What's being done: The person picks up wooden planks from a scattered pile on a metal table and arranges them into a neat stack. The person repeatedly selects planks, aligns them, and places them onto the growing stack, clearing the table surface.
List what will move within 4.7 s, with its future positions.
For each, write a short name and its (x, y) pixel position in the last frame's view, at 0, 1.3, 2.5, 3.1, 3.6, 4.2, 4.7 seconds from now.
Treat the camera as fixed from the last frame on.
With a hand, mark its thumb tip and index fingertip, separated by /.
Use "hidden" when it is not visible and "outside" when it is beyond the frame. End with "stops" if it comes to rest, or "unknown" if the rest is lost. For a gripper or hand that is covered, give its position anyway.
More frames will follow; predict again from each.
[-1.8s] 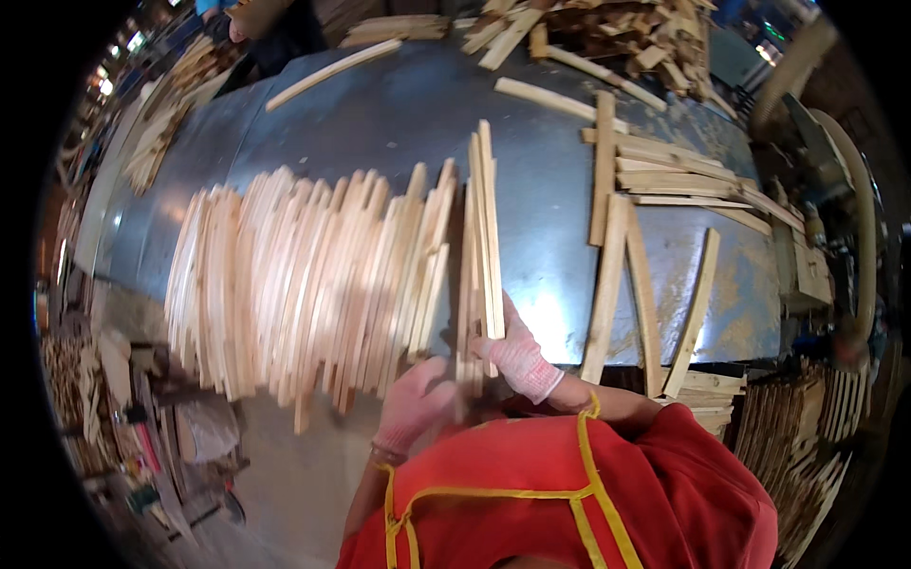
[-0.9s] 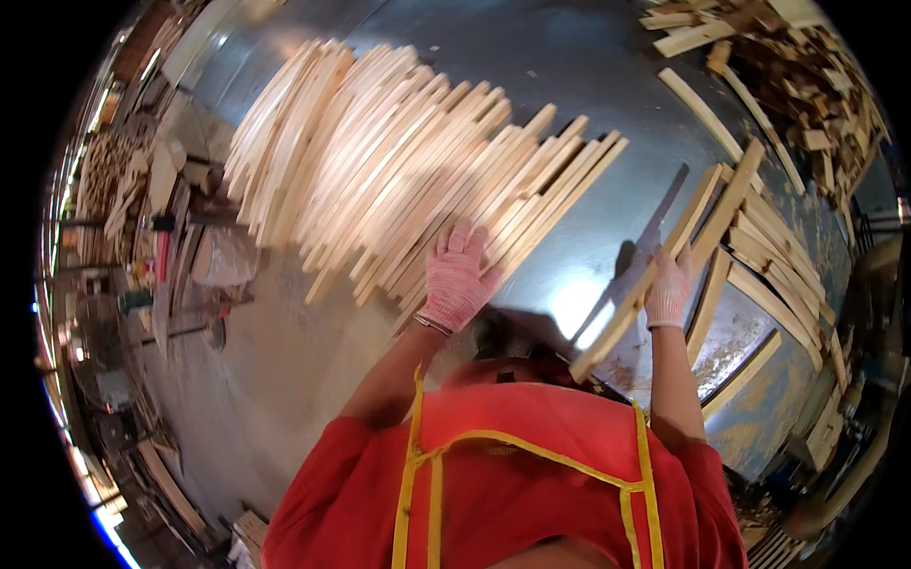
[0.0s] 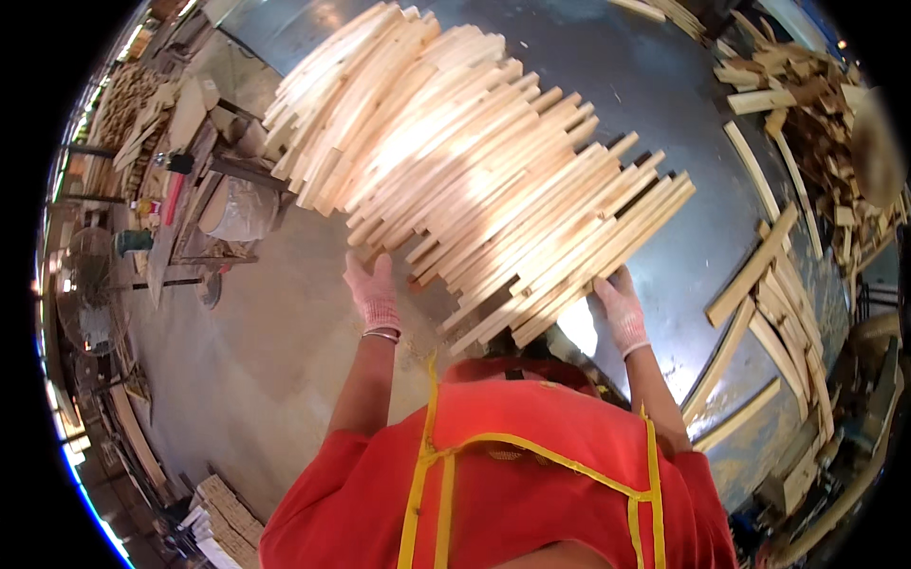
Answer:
row of stacked wooden planks: (463, 178) (362, 68) (352, 64) stops
bundle of pale planks: (584, 249) (429, 82) hidden hidden hidden hidden hidden
long pale plank: (609, 259) (453, 83) hidden hidden hidden hidden hidden
broad tan plank: hidden hidden (559, 40) (447, 84) (430, 89) stops
pair of tan planks: hidden hidden (668, 200) (644, 192) (643, 210) (540, 169) (501, 150)
slender pale plank: hidden hidden (708, 381) (708, 381) (718, 360) (663, 242) (519, 144)
left hand: (379, 255)/(351, 250) (324, 108)/(306, 98) (507, 65)/(512, 75) (408, 123)/(409, 99) (598, 216)/(627, 179) (508, 210)/(510, 206) (495, 190)/(482, 145)
right hand: (598, 274)/(606, 257) (439, 92)/(457, 98) (560, 104)/(585, 104) (574, 133)/(589, 126) (711, 352)/(731, 355) (669, 212)/(687, 208) (528, 156)/(532, 155)

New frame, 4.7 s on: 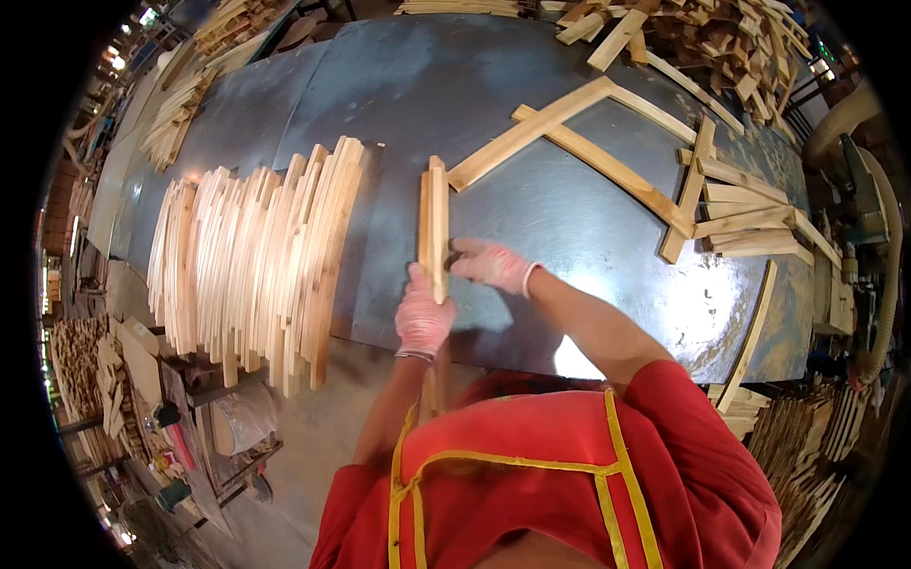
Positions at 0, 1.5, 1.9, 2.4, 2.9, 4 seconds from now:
pair of tan planks: (430, 263) (343, 270) hidden hidden hidden hidden
slender pale plank: (441, 249) (353, 282) hidden hidden hidden hidden
flat tan plank: (530, 131) (401, 262) (365, 257) (354, 270) hidden hidden
golden wooden plank: (609, 168) (400, 266) (402, 273) (532, 227) (518, 197) (593, 178)
flat tan plank: hidden hidden hidden (733, 221) (728, 193) (612, 183)
left hand: (448, 302)/(411, 268) (437, 365)/(406, 335) (360, 354)/(344, 335) (472, 325)/(466, 300) (478, 288)/(469, 272) (563, 276)/(560, 267)
right hand: (458, 260)/(458, 249) (405, 264)/(413, 255) (404, 254)/(411, 244) (515, 231)/(521, 222) (695, 270)/(714, 256) (672, 258)/(681, 248)

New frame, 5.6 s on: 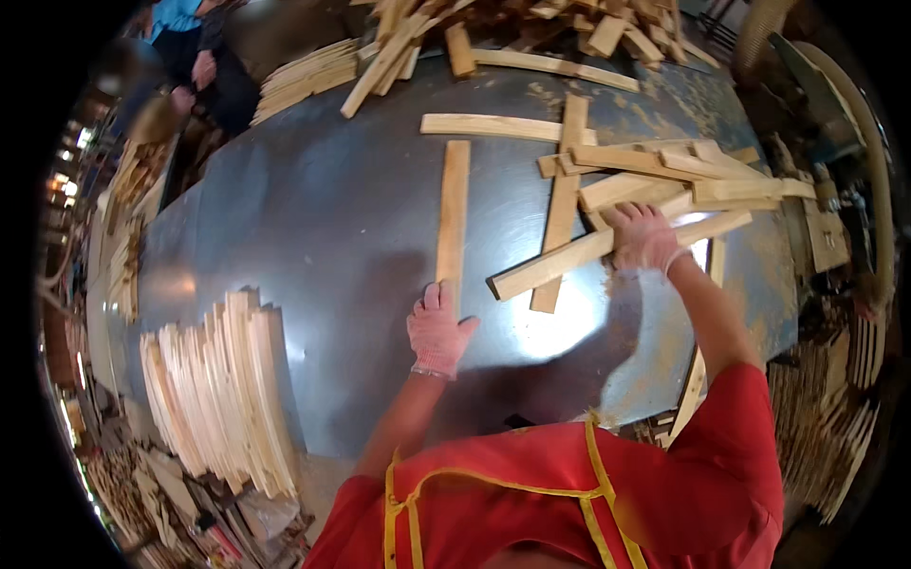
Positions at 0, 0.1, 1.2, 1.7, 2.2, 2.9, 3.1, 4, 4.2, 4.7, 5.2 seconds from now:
flat tan plank: (453, 228) (450, 231) (387, 367) (405, 325) (385, 364) (312, 344) (296, 355) (346, 388) (339, 395) (278, 417) hidden
long broad plank: (655, 164) (655, 164) (364, 193) hidden hidden hidden hidden hidden hidden hidden hidden
thick pale plank: (591, 248) (587, 251) (581, 292) (572, 285) (493, 307) (317, 336) (302, 350) (366, 370) (358, 372) (368, 356) (274, 385)
long pale plank: hidden hidden hidden hidden (536, 199) (434, 196) (434, 195) (340, 374) (335, 377) (356, 359) (328, 356)
left hand: (472, 324)/(443, 286) (464, 322)/(436, 284) (376, 396)/(378, 359) (436, 371)/(408, 342) (383, 384)/(385, 366) (335, 402)/(311, 384) (327, 416)/(299, 393) (364, 412)/(359, 384) (346, 412)/(341, 393) (348, 416)/(323, 399) (314, 456)/(301, 444)
right hand: (616, 209)/(617, 171) (611, 257)/(604, 220) (384, 334)/(394, 321) (587, 262)/(613, 244) (473, 320)/(512, 283) (492, 223)/(495, 181) (501, 203)/(500, 164) (359, 407)/(363, 387) (349, 403)/(354, 384) (364, 385)/(372, 371) (350, 409)/(358, 371)

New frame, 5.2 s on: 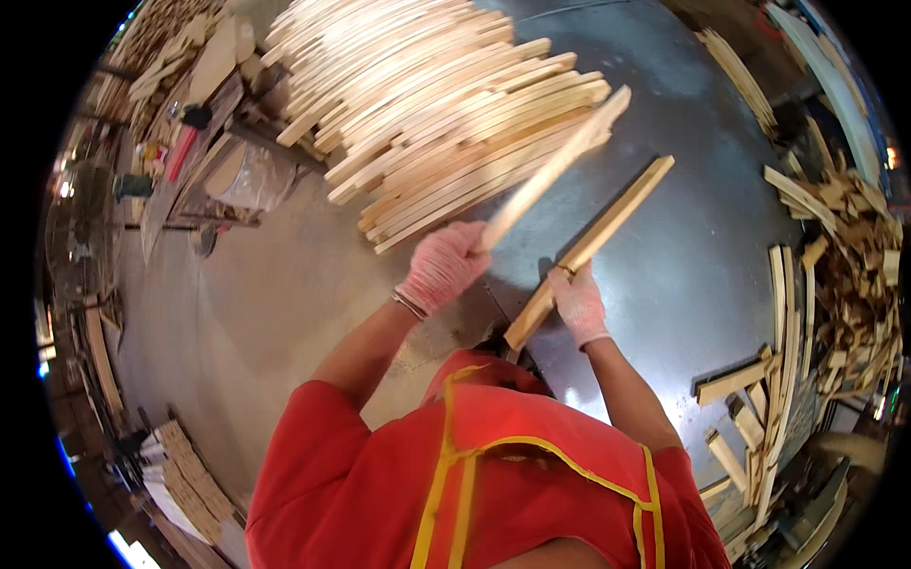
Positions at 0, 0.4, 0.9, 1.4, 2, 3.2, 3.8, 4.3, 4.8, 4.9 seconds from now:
thick pale plank: (552, 171) (464, 161) (525, 175) hidden hidden hidden hidden hidden hidden hidden
long pale plank: (605, 230) (568, 161) (568, 161) (633, 227) (640, 253) (695, 298) hidden hidden hidden hidden
short wooden block: (538, 309) (504, 248) (599, 265) (579, 247) (595, 268) (634, 289) hidden hidden hidden hidden
thick tan plank: hidden hidden hidden (611, 223) (619, 253) (684, 276) hidden hidden hidden hidden
smooth pale plank: hidden hidden hidden hidden hidden hidden (738, 324) (728, 280) (619, 233) (594, 205)
pale knotted plank: hidden hidden hidden hidden hidden (738, 390) (738, 390) (738, 390) (702, 391) (701, 386)
left hand: (484, 253)/(486, 227) (444, 237)/(442, 215) (523, 189)/(535, 163) (590, 302)/(585, 266) (376, 219)/(387, 222) (557, 304)/(568, 272) (588, 376)/(602, 345) (622, 365)/(626, 340) (540, 246)/(539, 244) (497, 223)/(498, 211)
right hand: (552, 270)/(581, 258) (519, 210)/(522, 206) (615, 251)/(625, 247) (593, 235)/(613, 226) (613, 266)/(614, 255) (639, 307)/(662, 297) (759, 357)/(784, 346) (704, 349)/(705, 328) (638, 375)/(645, 355) (646, 384)/(654, 367)

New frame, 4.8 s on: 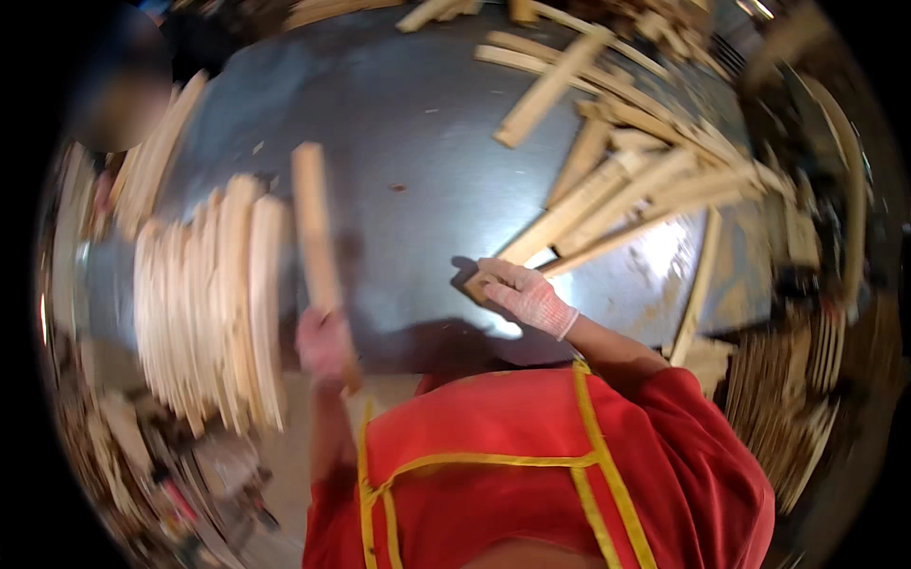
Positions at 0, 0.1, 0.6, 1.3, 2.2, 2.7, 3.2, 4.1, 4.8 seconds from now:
smooth pale plank: (322, 263) (292, 274) (287, 287) (281, 307) (281, 307) hidden hidden hidden hidden
pale knotted plank: (548, 228) (549, 221) (549, 218) (483, 219) (467, 219) (380, 254) (287, 281) (289, 294) hidden
pale wooden plank: (626, 202) (626, 202) (643, 198) (464, 213) (461, 214) (357, 254) (270, 285) (271, 297) hidden
orange-tan plank: hidden hidden hidden hidden (662, 228) (525, 269) (514, 250) hidden hidden
tan knotted plank: hidden hidden hidden hidden hidden hidden hidden (487, 212) (288, 298)
left hand: (335, 312)/(336, 309) (303, 336)/(294, 330) (433, 286)/(420, 248) (469, 313)/(448, 291) (444, 312)/(423, 273) (378, 348)/(360, 319) (293, 360)/(268, 330) (385, 361)/(368, 347) (303, 341)/(275, 313)
right hand: (488, 289)/(482, 265) (507, 282)/(504, 258) (608, 211)/(619, 209) (450, 297)/(452, 280) (644, 219)/(658, 226) (517, 287)/(515, 272) (497, 286)/(495, 266) (525, 203)/(512, 186) (573, 199)/(587, 201)

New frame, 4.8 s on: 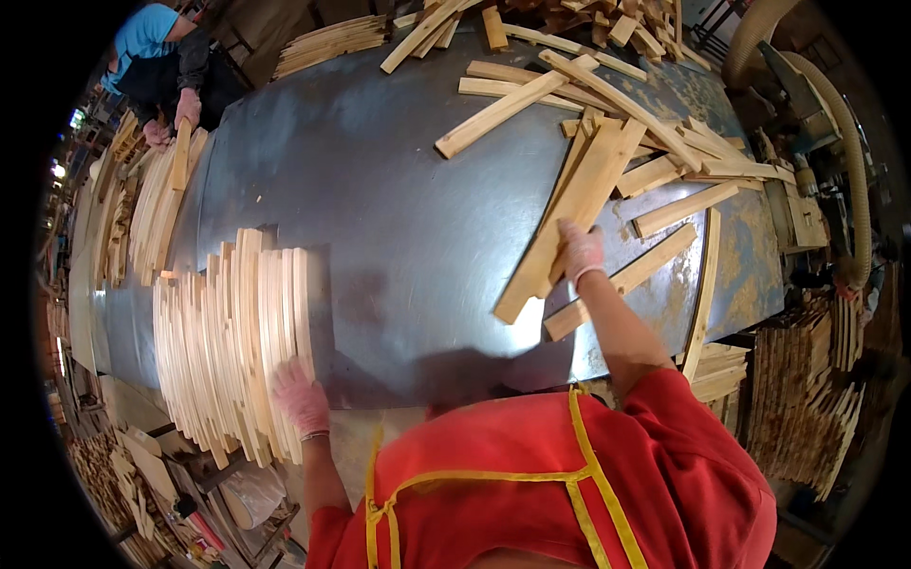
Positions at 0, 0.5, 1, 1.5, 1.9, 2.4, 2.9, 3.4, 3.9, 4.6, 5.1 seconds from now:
tan knotted plank: (300, 341) (320, 347) (320, 347) (311, 340) hidden hidden hidden hidden hidden hidden hidden
pair of broad tan planks: (569, 220) (476, 287) (432, 264) (399, 342) (314, 349) (311, 339) hidden hidden hidden hidden hidden
slender tan plank: hidden (621, 101) (512, 234) (403, 314) (320, 333) (325, 340) hidden hidden hidden hidden hidden
brownish flat plank: (566, 181) (566, 181) (566, 181) (566, 181) (566, 181) (551, 189) (528, 249) (335, 340) (307, 355) hidden hidden
light wooden plank: hidden hidden hidden hidden (650, 178) (650, 178) (642, 182) (512, 255) (324, 337) stops
light wooden plank: hidden hidden hidden hidden hidden hidden hidden hidden hidden (651, 230) (595, 266)
left hand: (319, 380)/(290, 356) (461, 344)/(439, 299) (433, 325)/(417, 305) (343, 408)/(333, 380) (352, 404)/(322, 380) (423, 358)/(408, 324) (487, 326)/(478, 288) (355, 410)/(337, 391) (314, 436)/(302, 421) (445, 359)/(442, 327) (551, 326)/(544, 282)
right hand: (562, 220)/(578, 219) (604, 132)/(616, 116) (501, 306)/(501, 272) (395, 325)/(406, 293) (338, 347)/(340, 316) (537, 224)/(531, 218) (660, 191)/(656, 162) (513, 228)/(508, 233) (323, 348)/(337, 325) (659, 235)/(641, 206) (692, 209)/(725, 211)

